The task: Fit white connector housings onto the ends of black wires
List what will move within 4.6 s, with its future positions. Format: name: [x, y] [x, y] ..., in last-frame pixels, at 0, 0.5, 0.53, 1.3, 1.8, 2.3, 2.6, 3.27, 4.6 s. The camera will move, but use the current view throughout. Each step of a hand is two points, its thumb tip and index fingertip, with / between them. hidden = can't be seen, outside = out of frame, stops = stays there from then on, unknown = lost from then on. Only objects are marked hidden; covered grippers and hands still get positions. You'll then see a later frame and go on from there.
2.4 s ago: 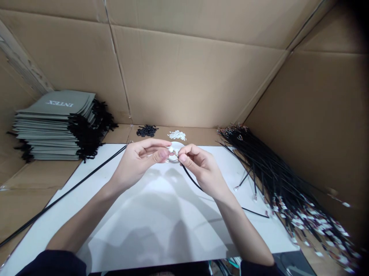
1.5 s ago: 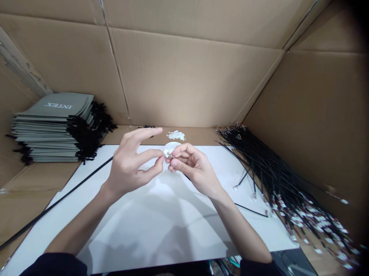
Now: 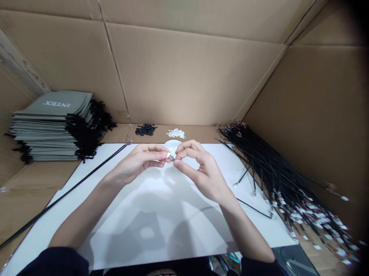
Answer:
right hand: [175, 162]/[175, 166] [177, 160]/[177, 166] [177, 160]/[177, 166] [177, 158]/[176, 163] [178, 160]/[177, 165] [180, 160]/[179, 165] [179, 160]/[179, 165] [177, 158]/[174, 164] [180, 154]/[179, 156]

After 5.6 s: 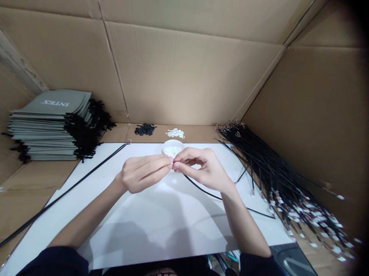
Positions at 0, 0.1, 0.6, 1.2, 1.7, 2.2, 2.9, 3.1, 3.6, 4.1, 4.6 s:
black cable: [214, 196] [218, 197] [217, 203] [219, 203] [245, 216] [213, 202] [247, 212] [248, 213] [250, 214] [251, 217] [215, 204]
left hand: [165, 169]/[169, 172] [166, 171]/[171, 174] [168, 175]/[174, 178] [164, 167]/[170, 169] [164, 155]/[169, 160] [171, 159]/[175, 155] [173, 158]/[172, 160] [172, 158]/[172, 161] [173, 159]/[172, 161] [169, 160]/[175, 165] [168, 156]/[171, 158]
right hand: [174, 166]/[174, 168] [177, 167]/[174, 169] [177, 170]/[176, 174] [178, 168]/[173, 166] [175, 163]/[172, 166] [180, 159]/[181, 167] [180, 164]/[182, 173] [180, 164]/[182, 173] [180, 166]/[182, 175] [179, 166]/[179, 174] [176, 159]/[178, 166]

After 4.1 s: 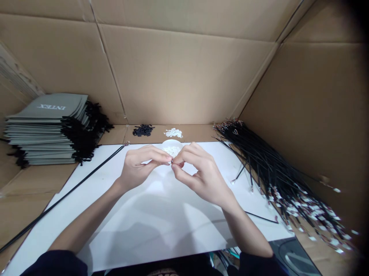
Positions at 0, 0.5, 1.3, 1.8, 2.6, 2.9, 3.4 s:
black cable: [247, 212] [212, 202] [191, 150] [314, 125] [274, 133] hidden hidden
white connector housing: [169, 157] [168, 156] [133, 114] [291, 39] hidden hidden hidden
black cable: [65, 195] [65, 195] [65, 195] [65, 195] [65, 195] [65, 195] [55, 204]
left hand: [166, 160]/[171, 164] [164, 156]/[168, 158] [122, 124]/[119, 116] [141, 130]/[139, 122] [145, 132]/[142, 122] [138, 132]/[137, 128] [122, 151]/[118, 147]
right hand: [176, 165]/[176, 173] [172, 159]/[174, 165] [194, 157]/[195, 169] [299, 128]/[284, 137] [295, 136]/[286, 135] [277, 138]/[266, 137] [235, 145]/[238, 140]

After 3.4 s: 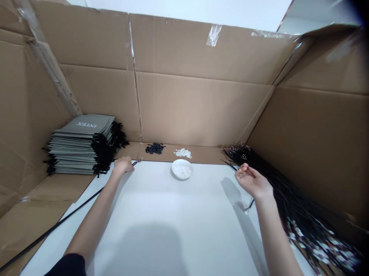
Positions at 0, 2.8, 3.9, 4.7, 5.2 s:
black cable: [74, 212] [218, 200] [212, 211] [207, 198] [208, 198]
left hand: [136, 165]/[133, 162] [191, 162]/[190, 160] [187, 182]/[180, 178] [186, 190]/[184, 182] [185, 188]/[186, 182]
right hand: [246, 170]/[248, 165] [207, 176]/[200, 182] [192, 183]/[194, 198] [194, 181]/[191, 197] [195, 180]/[191, 195]

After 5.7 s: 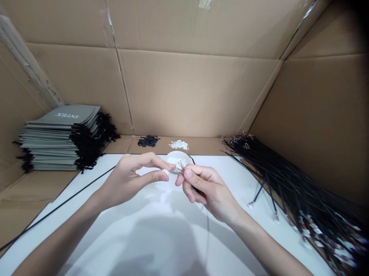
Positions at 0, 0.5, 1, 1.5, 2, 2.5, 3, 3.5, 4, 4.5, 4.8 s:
black cable: [199, 192] [199, 193] [198, 197] [199, 171] [197, 201] [197, 208] [202, 204] [202, 204] [199, 184] [195, 181] [192, 184]
white connector housing: [165, 172] [166, 174] [166, 176] [165, 189] [166, 180] [166, 172] [167, 166] [170, 170] [171, 172] [171, 174] [171, 177]
left hand: [167, 175]/[170, 173] [171, 182]/[172, 173] [170, 183]/[170, 176] [171, 198]/[170, 188] [166, 183]/[167, 192] [169, 175]/[173, 180] [174, 174]/[168, 169] [173, 174]/[167, 173] [173, 177]/[170, 175] [168, 178]/[170, 178] [168, 178]/[172, 181]
right hand: [183, 167]/[178, 186] [182, 168]/[177, 187] [179, 174]/[177, 194] [175, 176]/[171, 189] [176, 169]/[177, 192] [174, 171]/[173, 183] [177, 172]/[180, 179] [181, 170]/[185, 181] [179, 170]/[185, 181] [179, 172]/[185, 182] [175, 175]/[178, 184]

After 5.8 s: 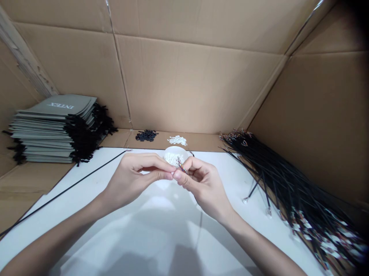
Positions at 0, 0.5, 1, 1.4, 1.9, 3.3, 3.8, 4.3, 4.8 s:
black cable: [193, 177] [197, 178] [203, 204] [195, 181] [204, 199] [200, 200] [198, 201] [200, 200] [197, 188]
white connector housing: [173, 174] [174, 171] [174, 174] [176, 173] [173, 167] [171, 175] [172, 174] [172, 168] [175, 170]
left hand: [173, 172]/[178, 175] [175, 173]/[177, 174] [174, 175]/[177, 178] [168, 177]/[174, 186] [168, 170]/[172, 172] [168, 178]/[178, 156] [168, 176]/[174, 175] [170, 172]/[166, 164] [175, 176]/[169, 165]
right hand: [173, 172]/[186, 181] [176, 171]/[185, 178] [177, 173]/[183, 180] [177, 177]/[182, 183] [178, 169]/[184, 175] [178, 161]/[173, 171] [179, 160]/[178, 169] [179, 164]/[183, 176] [182, 164]/[186, 177]

